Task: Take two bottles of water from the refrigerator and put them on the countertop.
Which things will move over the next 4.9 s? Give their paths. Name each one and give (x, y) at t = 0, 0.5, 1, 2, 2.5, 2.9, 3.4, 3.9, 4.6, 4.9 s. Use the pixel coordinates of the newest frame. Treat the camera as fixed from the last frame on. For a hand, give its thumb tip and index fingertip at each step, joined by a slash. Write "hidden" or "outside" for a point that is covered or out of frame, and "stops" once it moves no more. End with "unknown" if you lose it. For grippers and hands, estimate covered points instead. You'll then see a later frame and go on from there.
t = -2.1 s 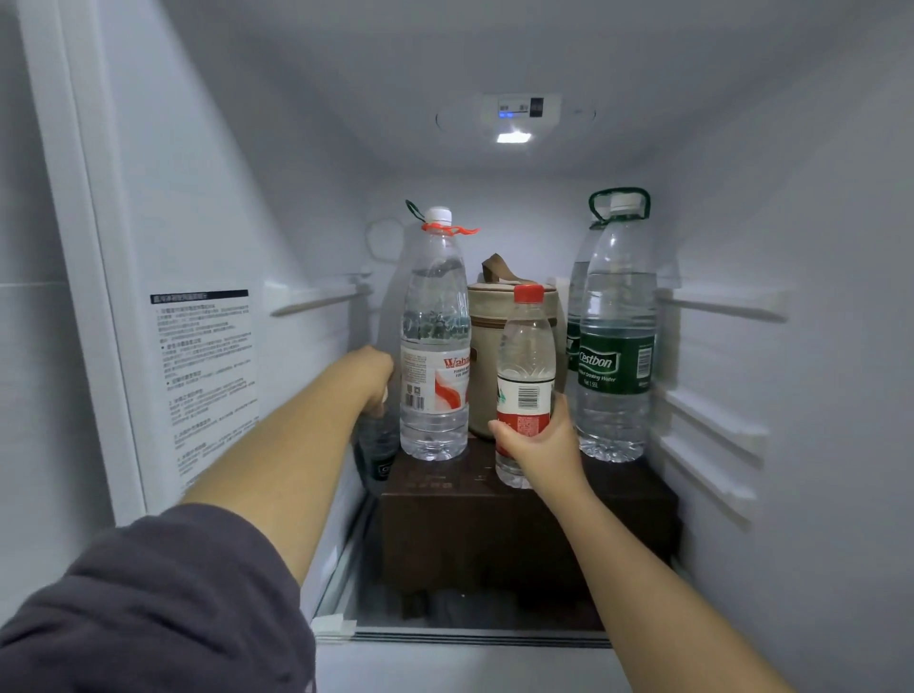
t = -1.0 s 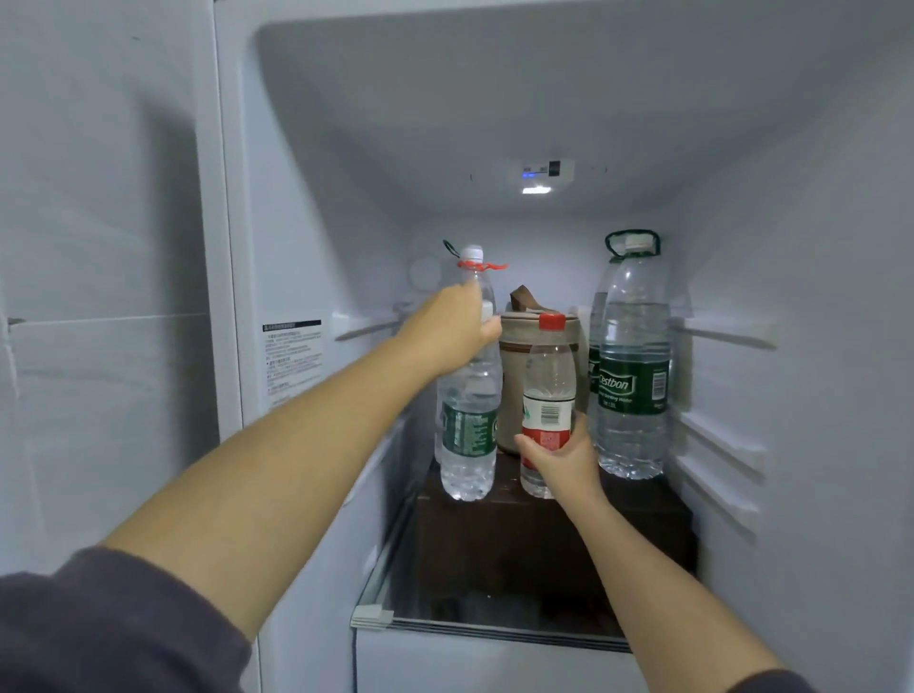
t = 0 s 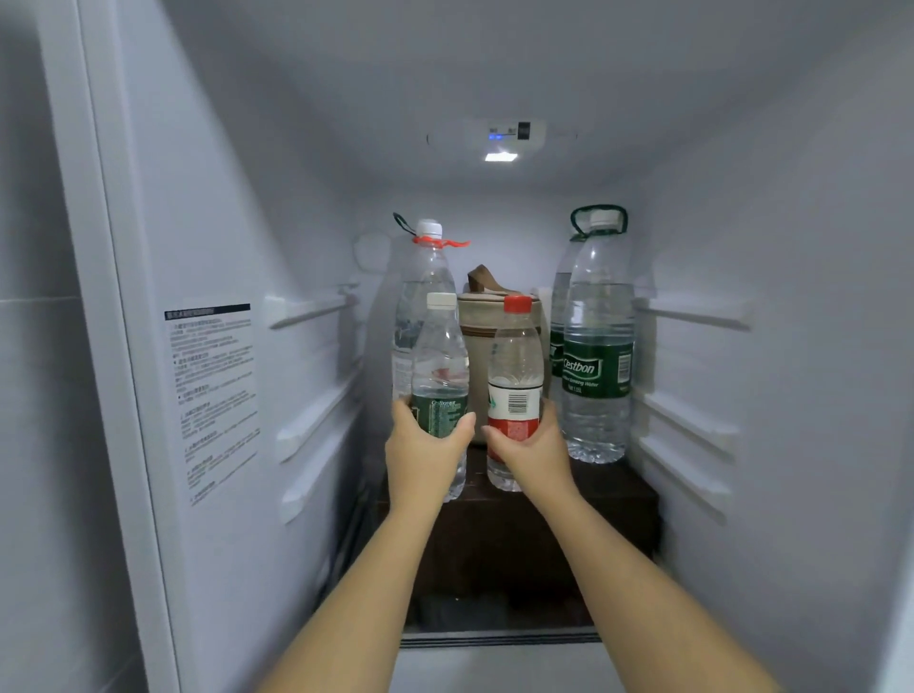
small red-capped water bottle: (516, 393) (525, 401) (576, 561) hidden hidden hidden hidden hidden hidden hidden
small green-label water bottle with white cap: (440, 397) (422, 401) (394, 601) hidden hidden hidden hidden hidden hidden hidden
left hand: (469, 413)/(427, 399) (459, 435)/(419, 416) (452, 649)/(384, 597) unknown
right hand: (481, 428)/(520, 398) (491, 435)/(531, 403) (496, 606)/(544, 542) unknown

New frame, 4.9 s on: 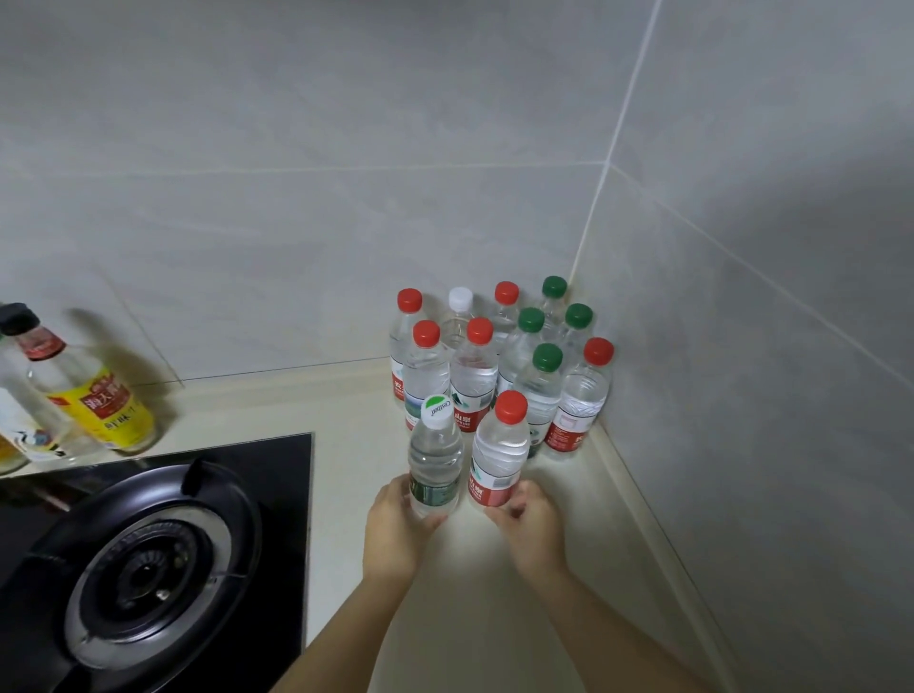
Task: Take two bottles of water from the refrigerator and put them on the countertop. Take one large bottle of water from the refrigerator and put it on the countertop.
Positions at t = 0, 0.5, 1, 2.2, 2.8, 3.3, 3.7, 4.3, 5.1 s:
small red-capped water bottle: (498, 453) (485, 418) stops
small green-label water bottle with white cap: (436, 457) (432, 417) (441, 420) stops
left hand: (450, 513)/(428, 486) (440, 476)/(428, 454) (450, 497)/(399, 455) unknown
right hand: (484, 512)/(509, 520) (477, 476)/(492, 475) (479, 505)/(501, 477) unknown

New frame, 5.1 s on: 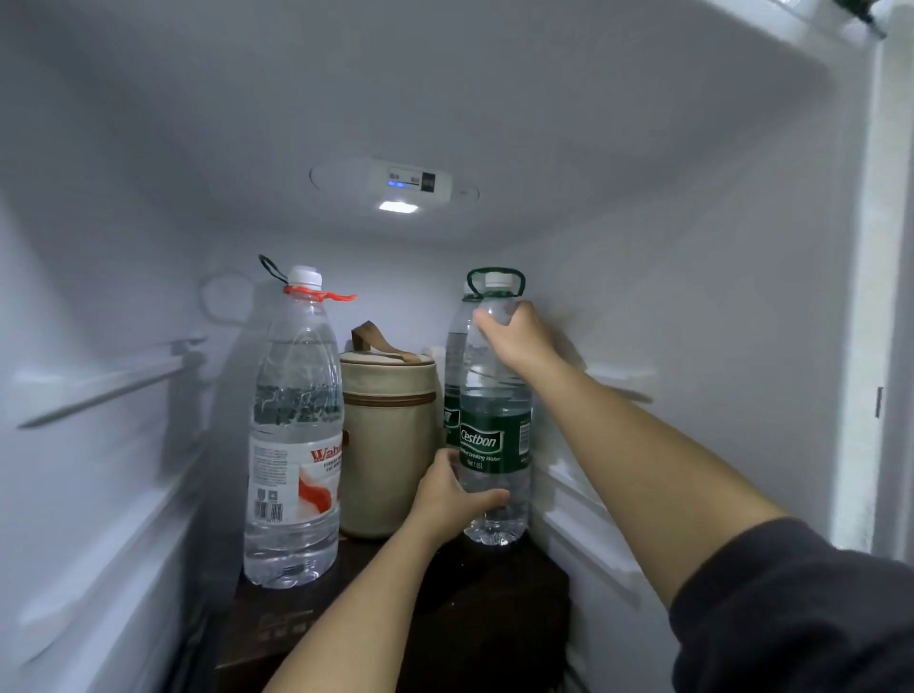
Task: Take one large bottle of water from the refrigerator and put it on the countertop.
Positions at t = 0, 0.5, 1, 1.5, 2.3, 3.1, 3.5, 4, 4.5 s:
large green-label Cestbon water bottle: (496, 414) (479, 430) (482, 432) (463, 503) hidden hidden hidden hidden hidden
left hand: (511, 495)/(464, 451) (512, 527)/(464, 451) (506, 532)/(469, 466) (472, 665)/(421, 522) unknown
right hand: (480, 307)/(505, 306) (464, 300)/(477, 297) (472, 288)/(477, 298) (503, 303)/(502, 309) unknown

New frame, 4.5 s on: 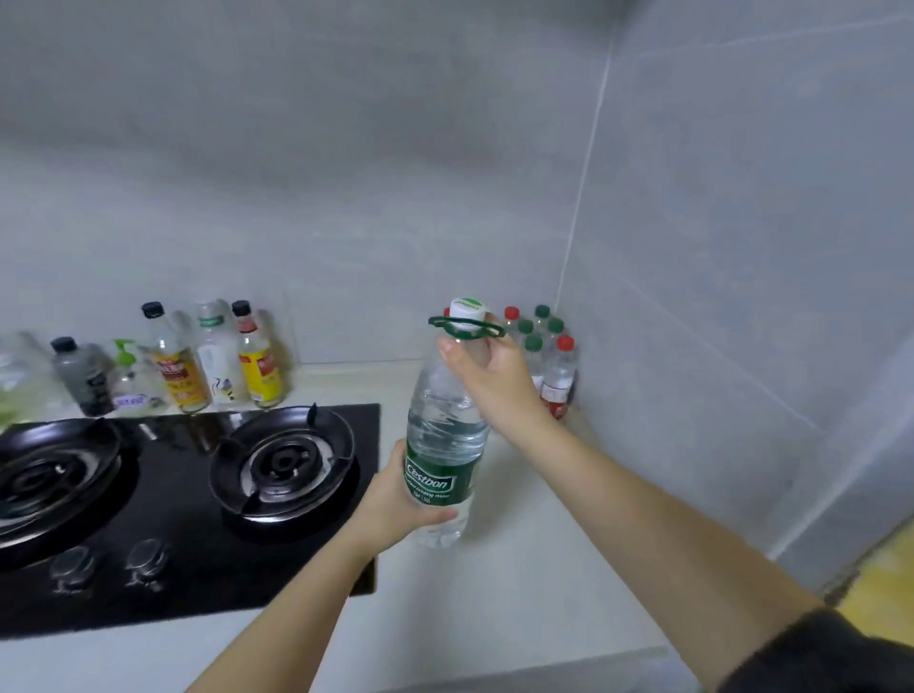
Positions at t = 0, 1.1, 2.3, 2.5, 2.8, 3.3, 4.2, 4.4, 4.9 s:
large green-label Cestbon water bottle: (448, 429) (412, 331) (413, 330) (413, 333) (413, 333) (413, 333) hidden hidden hidden
left hand: (461, 518)/(431, 440) (428, 380)/(405, 355) (423, 380)/(401, 352) (419, 364)/(393, 329) (423, 342)/(398, 303) (524, 422)/(496, 345) unknown
right hand: (440, 341)/(444, 326) (401, 285)/(404, 277) (413, 302)/(419, 280) (434, 313)/(443, 288) (459, 318)/(468, 284) (608, 421)/(640, 362) unknown

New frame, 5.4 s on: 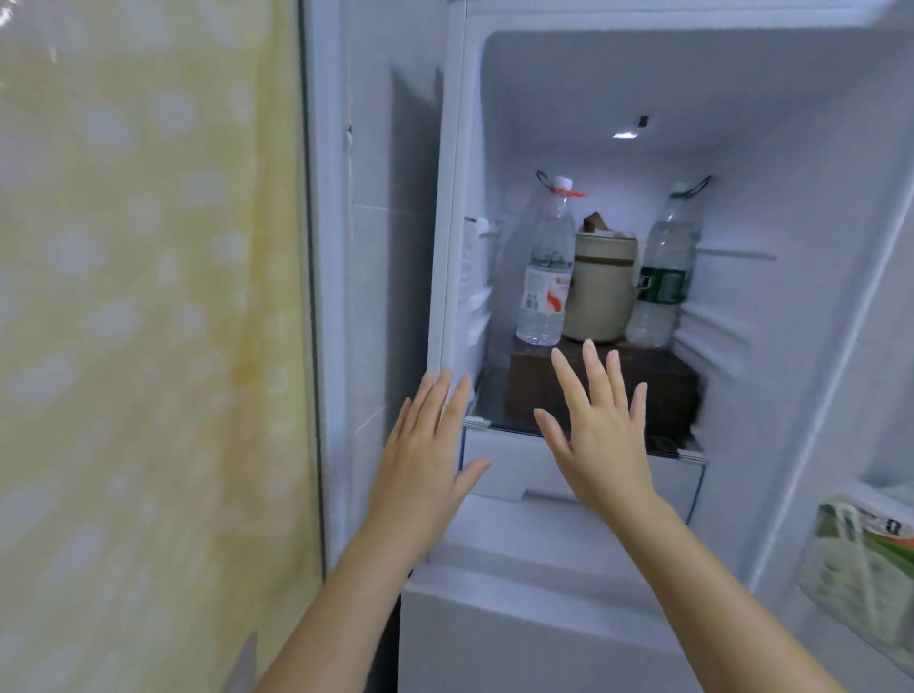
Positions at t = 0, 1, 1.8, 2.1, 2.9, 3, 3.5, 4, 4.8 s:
large water bottle with red handle: (548, 267) (552, 266) (557, 268) (562, 273) (565, 273) (566, 275) (576, 342) (530, 466) hidden
left hand: (490, 450)/(463, 372) (568, 302)/(524, 255) (571, 297)/(544, 284) (579, 302)/(551, 285) (580, 325)/(544, 285) (579, 336)/(544, 290) (571, 430)/(529, 357) (524, 559)/(449, 492) unknown
right hand: (541, 411)/(559, 354) (555, 205)/(563, 210) (559, 195)/(561, 198) (559, 193)/(562, 197) (573, 194)/(571, 202) (577, 194)/(578, 196) (599, 257)/(593, 260) (520, 381)/(509, 381) unknown

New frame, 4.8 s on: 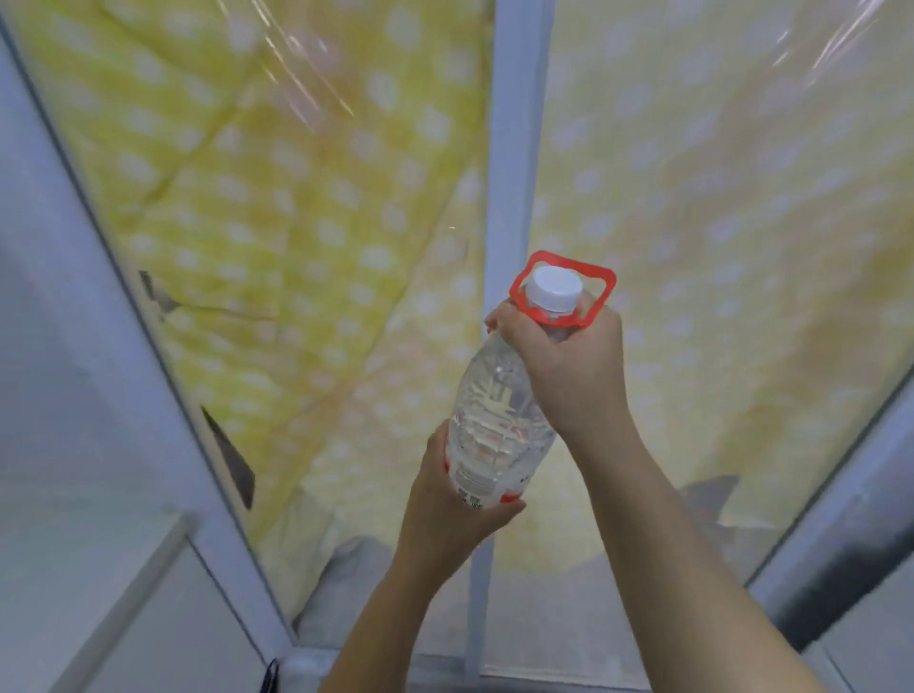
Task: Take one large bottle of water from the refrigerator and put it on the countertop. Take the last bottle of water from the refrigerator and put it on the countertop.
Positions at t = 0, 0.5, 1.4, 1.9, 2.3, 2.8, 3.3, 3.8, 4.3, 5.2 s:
large water bottle with red handle: (504, 400) (19, 465) outside outside outside outside outside outside hidden hidden
left hand: (524, 500)/(468, 418) (181, 545)/(96, 493) outside outside outside outside outside outside (288, 431)/(267, 335) (870, 428)/outside
right hand: (502, 312)/(506, 320) outside/(28, 373) outside outside outside outside outside outside (342, 406)/(343, 356) outside

